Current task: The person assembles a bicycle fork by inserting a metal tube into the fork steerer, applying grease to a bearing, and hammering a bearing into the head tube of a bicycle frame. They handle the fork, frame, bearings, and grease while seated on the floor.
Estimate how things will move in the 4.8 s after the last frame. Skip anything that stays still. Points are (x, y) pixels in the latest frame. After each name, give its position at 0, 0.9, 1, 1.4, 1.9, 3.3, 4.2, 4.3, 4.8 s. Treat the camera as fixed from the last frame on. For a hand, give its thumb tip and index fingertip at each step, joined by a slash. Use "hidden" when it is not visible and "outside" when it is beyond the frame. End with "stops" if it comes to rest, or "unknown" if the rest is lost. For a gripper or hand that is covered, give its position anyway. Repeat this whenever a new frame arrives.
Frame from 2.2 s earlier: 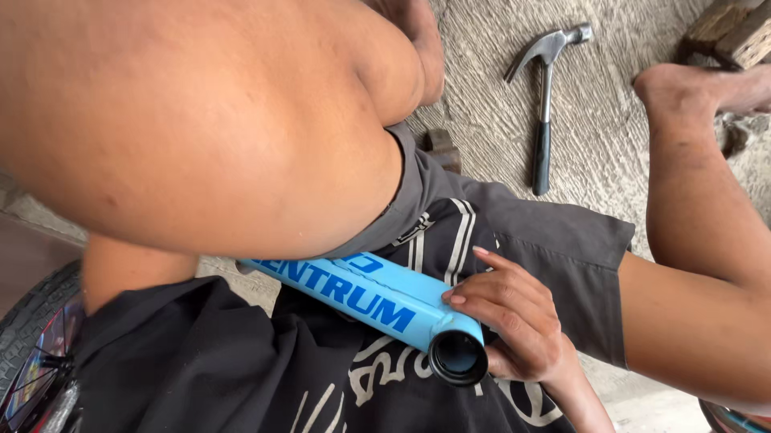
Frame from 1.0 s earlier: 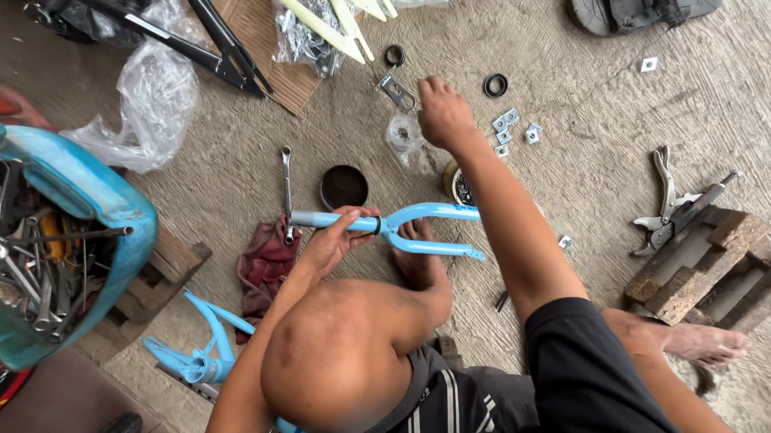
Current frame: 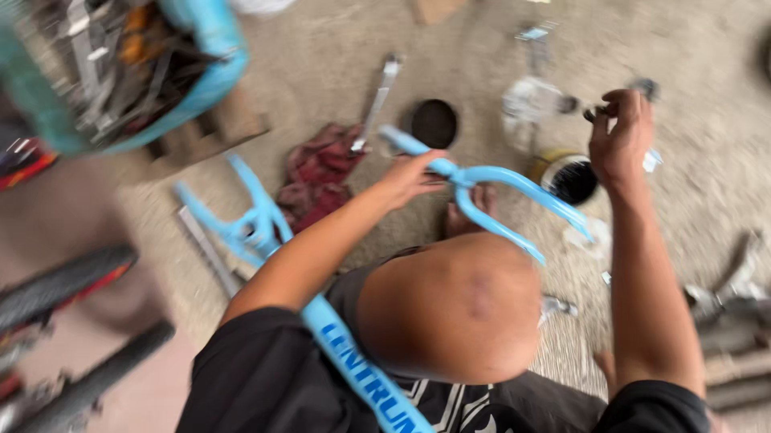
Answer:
light blue bicycle fork: (465, 179) (370, 163) (373, 161) (388, 172) stops
black headset bearing ring: (595, 113) (600, 223) (596, 222) (541, 207) (479, 182) (591, 185) (594, 236) (594, 237) (597, 242)
left hand: (446, 146)/(455, 151) (350, 122)/(354, 128) (353, 126)/(355, 132) (484, 149)/(481, 157) (502, 163)/(518, 167) (587, 207)/(620, 165) (586, 260)/(635, 220) (585, 261)/(632, 220) (588, 266)/(637, 223)
right hand: (598, 96)/(602, 81) (615, 219)/(619, 205) (609, 221)/(612, 207) (549, 202)/(549, 194) (535, 186)/(573, 167) outside/(754, 318) outside/(659, 287) outside/(661, 285) (686, 416)/(641, 270)

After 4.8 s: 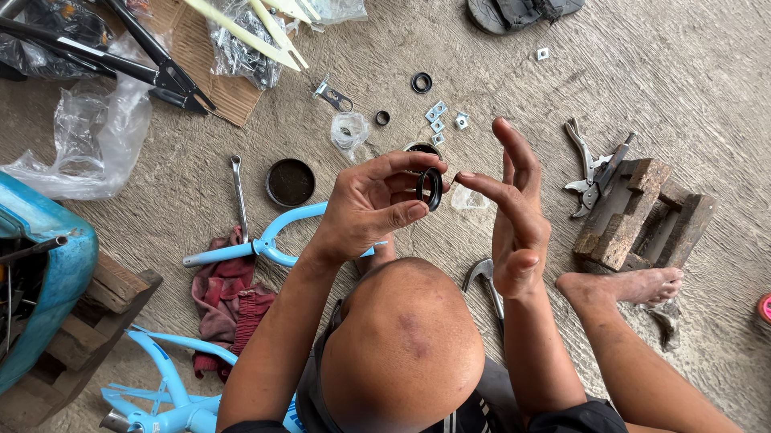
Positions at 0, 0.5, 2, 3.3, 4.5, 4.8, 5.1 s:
black headset bearing ring: (430, 190) (432, 191) (423, 187) (386, 152) (359, 146) (374, 150) (384, 154)
left hand: (425, 208)/(432, 159) (425, 209)/(433, 160) (417, 206)/(424, 158) (386, 172)/(382, 131) (361, 163)/(355, 131) (377, 168)/(370, 134) (388, 175)/(381, 135)
right hand: (540, 260)/(461, 187) (532, 260)/(454, 185) (472, 253)/(437, 184) (417, 190)/(435, 161) (412, 162)/(414, 134) (470, 171)/(439, 129) (483, 186)/(445, 134)

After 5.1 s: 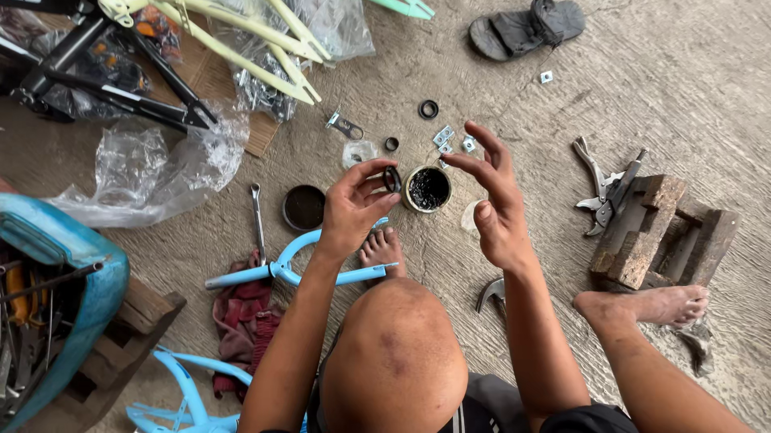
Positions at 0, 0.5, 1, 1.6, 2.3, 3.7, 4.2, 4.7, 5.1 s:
black headset bearing ring: (392, 180) (404, 184) (407, 188) (409, 190) (409, 188) (408, 196) (409, 205) (400, 197) (399, 198)
left hand: (395, 199)/(388, 163) (405, 210)/(399, 164) (410, 212)/(403, 167) (410, 216)/(406, 168) (411, 215)/(405, 166) (414, 220)/(405, 176) (414, 221)/(411, 187) (407, 219)/(395, 183) (400, 228)/(388, 181)
right hand: (481, 209)/(446, 161) (460, 223)/(438, 171) (448, 232)/(427, 179) (446, 232)/(428, 180) (431, 241)/(421, 188) (404, 259)/(411, 186) (432, 273)/(413, 214) (554, 184)/(464, 161) (413, 224)/(432, 187)

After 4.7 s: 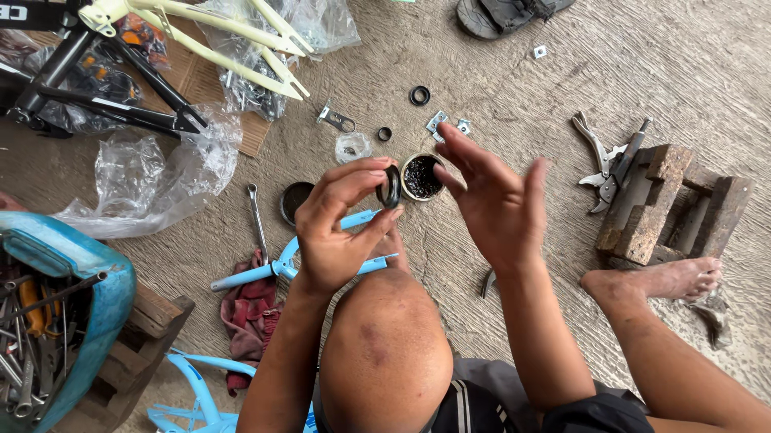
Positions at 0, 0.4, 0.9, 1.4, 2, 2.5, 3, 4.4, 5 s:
black headset bearing ring: (389, 186) (388, 188) (385, 168) (382, 169) (379, 168) (379, 168) (391, 172) (408, 186) (403, 200)
left hand: (399, 208)/(382, 173) (392, 218)/(375, 171) (373, 183)/(369, 153) (383, 191)/(373, 145) (381, 191)/(370, 145) (384, 187)/(373, 148) (395, 195)/(383, 153) (415, 212)/(400, 174) (408, 212)/(405, 183)
right hand: (548, 161)/(454, 145) (413, 213)/(430, 174) (417, 210)/(436, 171) (405, 207)/(427, 173) (390, 202)/(412, 170) (438, 185)/(445, 138) (453, 223)/(462, 145) (422, 247)/(422, 182) (425, 246)/(420, 188)

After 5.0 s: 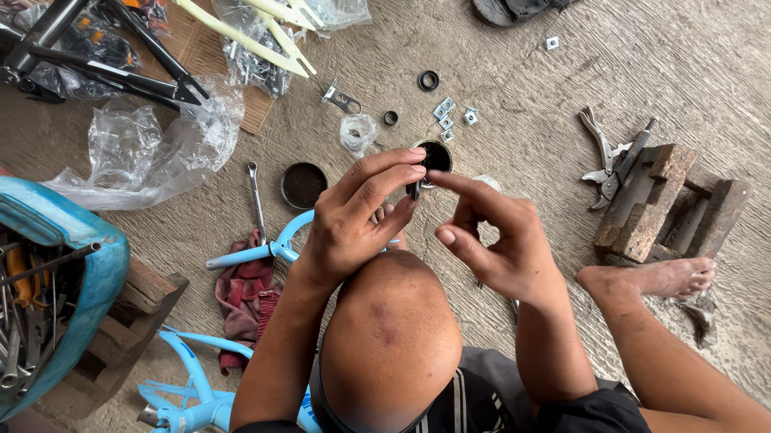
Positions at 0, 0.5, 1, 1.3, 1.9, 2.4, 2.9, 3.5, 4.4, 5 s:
black headset bearing ring: (413, 186) (411, 184) (410, 182) (401, 179) (375, 172) (384, 170) (376, 154) (384, 152) (406, 163) (403, 172)
left hand: (416, 199)/(418, 168) (417, 200)/(421, 170) (415, 199)/(402, 176) (412, 199)/(390, 160) (352, 188)/(377, 135) (374, 195)/(382, 134) (364, 178)/(367, 120) (366, 166)/(378, 115) (398, 188)/(400, 130) (394, 194)/(403, 144)
right hand: (432, 234)/(431, 175) (411, 255)/(417, 185) (464, 243)/(448, 173) (420, 257)/(427, 176) (408, 193)/(426, 158) (403, 198)/(420, 176) (430, 155)/(427, 124) (488, 212)/(446, 140) (405, 260)/(405, 152) (400, 263)/(398, 172)

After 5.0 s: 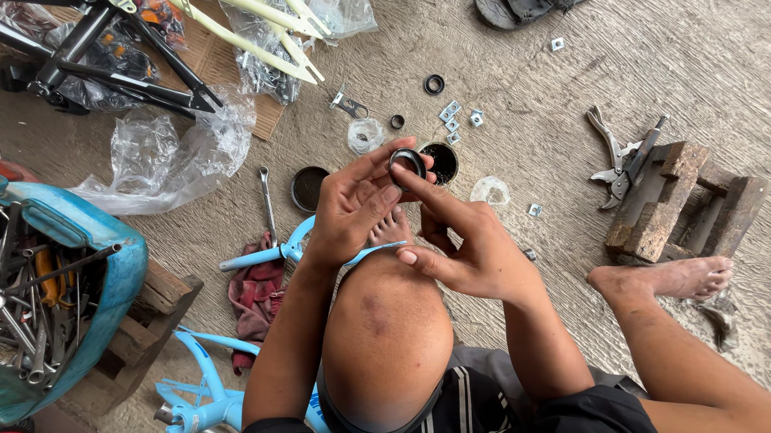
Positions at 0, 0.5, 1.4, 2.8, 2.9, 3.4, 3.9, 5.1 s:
black headset bearing ring: (407, 168) (407, 178) (385, 178) (358, 157) (360, 156) (366, 158) (369, 160) (357, 157)
left hand: (398, 190)/(407, 142) (395, 192)/(412, 151) (357, 173)/(406, 162) (359, 163)/(359, 140) (359, 164)/(361, 140) (367, 165)/(367, 143) (368, 168)/(371, 146) (332, 161)/(366, 138)
right hand: (403, 258)/(402, 169) (401, 264)/(407, 163) (486, 195)/(485, 126) (432, 209)/(444, 191) (440, 199)/(460, 164) (429, 225)/(439, 196) (461, 200)/(448, 177) (476, 206)/(517, 167)

